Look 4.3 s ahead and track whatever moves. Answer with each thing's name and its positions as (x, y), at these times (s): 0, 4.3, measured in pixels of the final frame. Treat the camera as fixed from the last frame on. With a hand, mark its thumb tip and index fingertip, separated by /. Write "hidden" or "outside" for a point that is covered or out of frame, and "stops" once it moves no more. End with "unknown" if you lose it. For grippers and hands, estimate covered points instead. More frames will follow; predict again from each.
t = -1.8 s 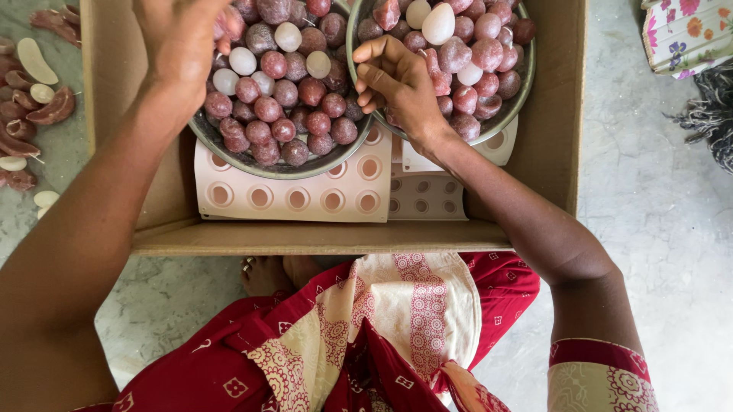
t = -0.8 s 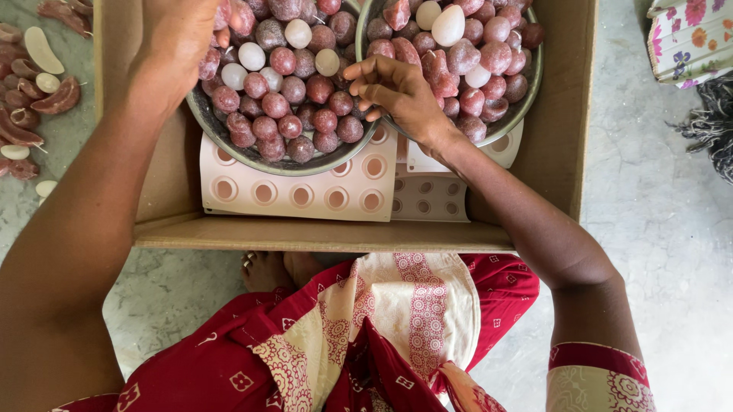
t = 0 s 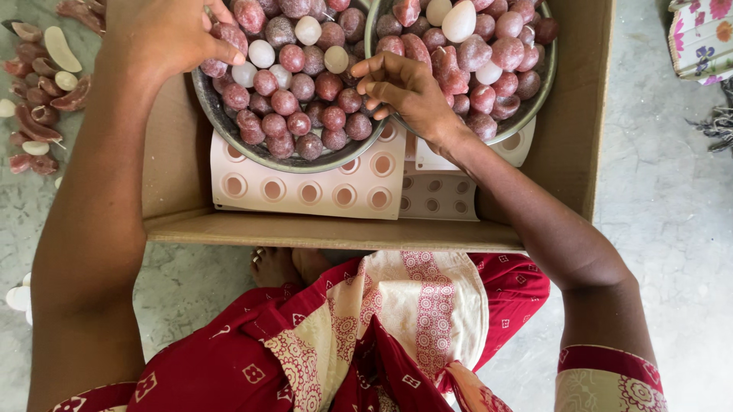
oblong red wax piece: (229, 38) outside
left hand: (237, 61)/(225, 30) (335, 1)/outside
right hand: (370, 87)/(357, 75) (409, 36)/(403, 27)

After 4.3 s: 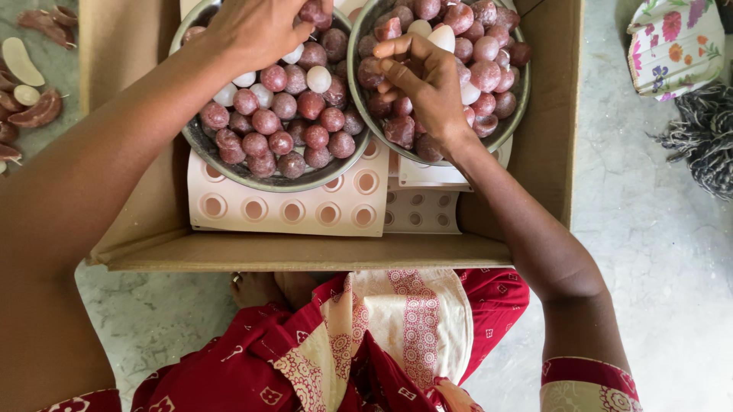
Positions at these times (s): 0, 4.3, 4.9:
handful of white and red wax pieces: hidden (91, 201) (85, 185)
left hand: (311, 26)/(314, 11) outside (125, 173)/(99, 177)
right hand: (385, 62)/(378, 53) (346, 165)/(335, 154) (340, 161)/(330, 151)

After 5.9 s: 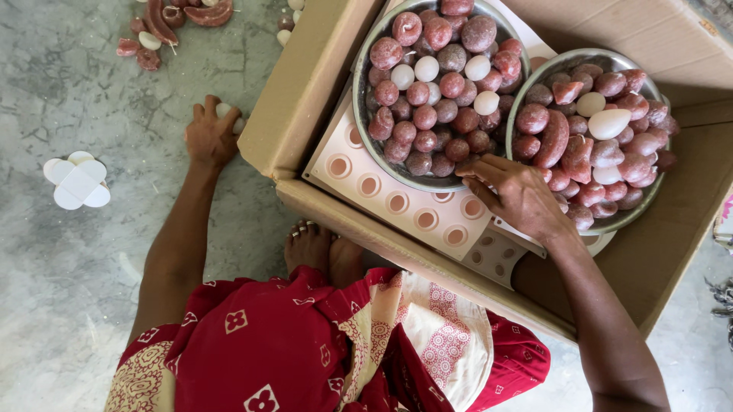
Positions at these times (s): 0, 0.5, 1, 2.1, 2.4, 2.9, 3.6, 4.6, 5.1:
handful of white and red wax pieces: (226, 116) (150, 74) (539, 81) (528, 78) (530, 98) (539, 99) (546, 93) (547, 82) (541, 82)
irregular red wax piece: hidden hidden hidden (503, 128) (562, 101) (582, 102) (587, 98) (572, 95) (564, 96)
left hand: (244, 126)/(238, 115) (157, 55)/(155, 55) outside/(530, 52) (543, 13)/(542, 37) (571, 58)/(555, 70) (567, 98)/(549, 99) (551, 111)/(548, 97) (556, 98)/(562, 66) (540, 100)/(548, 80)
right hand: (469, 185)/(462, 172) (472, 185)/(467, 174) (474, 182)/(470, 135) (508, 145)/(502, 115) (563, 117)/(562, 89) (567, 119)/(600, 84) (600, 109)/(597, 82) (576, 128)/(597, 81) (575, 121)/(589, 81)

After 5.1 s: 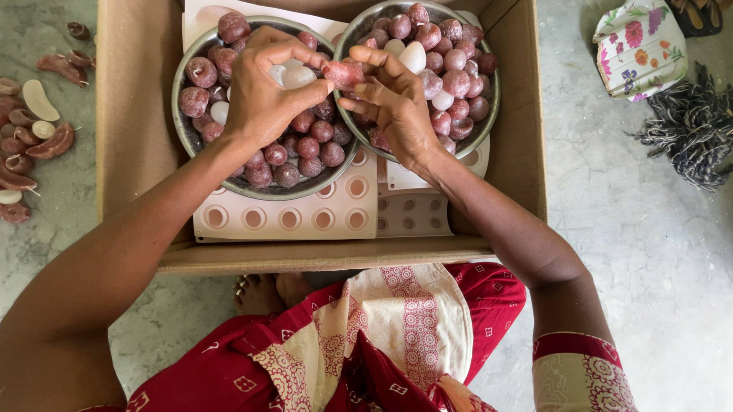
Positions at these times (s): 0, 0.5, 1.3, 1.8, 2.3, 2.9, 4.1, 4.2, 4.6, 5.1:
handful of white and red wax pieces: (293, 78) (291, 75) (278, 80) (261, 81) (261, 73) (262, 60) (295, 109) (294, 109) (269, 71) (274, 72)
irregular red wax piece: (342, 73) (349, 74) (355, 73) (336, 83) (334, 83) (324, 77) hidden hidden (317, 78) (317, 78)
round white wax piece: hidden hidden hidden hidden hidden hidden (315, 86) (318, 72) (337, 73) (292, 122)
left hand: (326, 86)/(319, 68) (325, 84)/(321, 60) (306, 43)/(307, 58) (285, 35)/(290, 47) (265, 20)/(280, 38) (256, 11)/(276, 30) (300, 58)/(328, 71) (297, 51)/(327, 82) (258, 22)/(289, 48) (255, 30)/(280, 52)
right hand: (364, 88)/(356, 52) (361, 90)/(365, 44) (353, 89)/(359, 54) (343, 99)/(355, 78) (340, 90)/(338, 75) (329, 89)/(326, 73) (313, 87)/(301, 51) (322, 77)/(313, 46) (346, 56)/(329, 61) (300, 134)/(281, 110)

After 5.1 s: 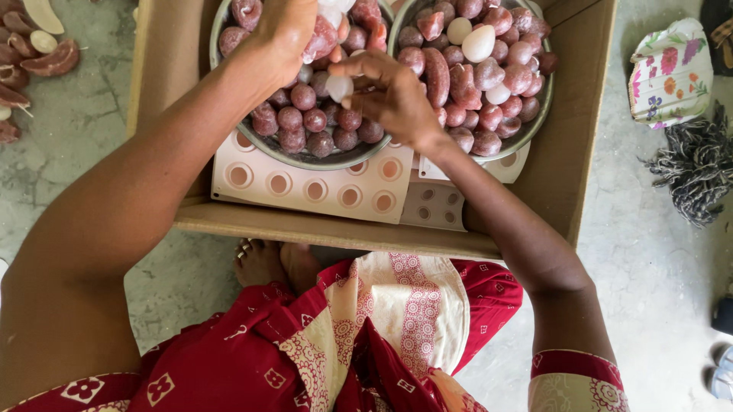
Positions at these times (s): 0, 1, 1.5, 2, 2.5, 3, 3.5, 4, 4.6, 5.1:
handful of white and red wax pieces: (328, 23) (334, 29) (338, 51) (359, 49) (356, 29) (334, 45) (334, 46) (328, 49) (328, 45) (331, 60)
round white wax piece: (339, 86) (332, 110) stops
round white wax piece: hidden hidden (350, 20) (368, 45) (386, 29) (373, 50) (351, 97) stops
left hand: outside/(339, 1) outside/(365, 20) (368, 46)/(376, 32) (363, 67)/(369, 22) (378, 36)/(362, 10) (362, 10)/(358, 29) (368, 17)/(369, 50) (349, 6)/(354, 37) (350, 3)/(357, 30) (358, 1)/(364, 34)
right hand: (345, 100)/(331, 70) (344, 112)/(331, 96) (390, 42)/(389, 28) (362, 60)/(373, 33) (408, 27)/(393, 22) (374, 61)/(372, 33) (362, 111)/(339, 83) (369, 106)/(342, 82) (380, 75)/(368, 48) (369, 51)/(377, 24)

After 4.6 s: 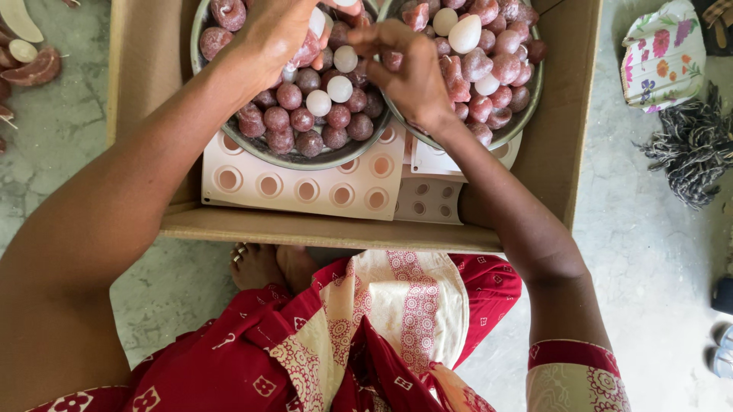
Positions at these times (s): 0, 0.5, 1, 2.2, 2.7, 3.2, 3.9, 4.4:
handful of white and red wax pieces: (314, 34) (318, 50) (319, 55) hidden hidden (306, 39) (318, 71) (313, 63)
round white wax piece: (345, 3) (355, 13) (369, 16) (334, 139) (327, 151) stops
left hand: outside/(343, 17) outside/(351, 22) (353, 4)/(359, 24) unknown
right hand: (369, 65)/(356, 37) (356, 40)/(364, 11) (369, 34)/(371, 8) (341, 155)/(322, 137) (332, 163)/(317, 146) (329, 99)/(323, 101) (331, 83)/(331, 40) (385, 23)/(372, 27)

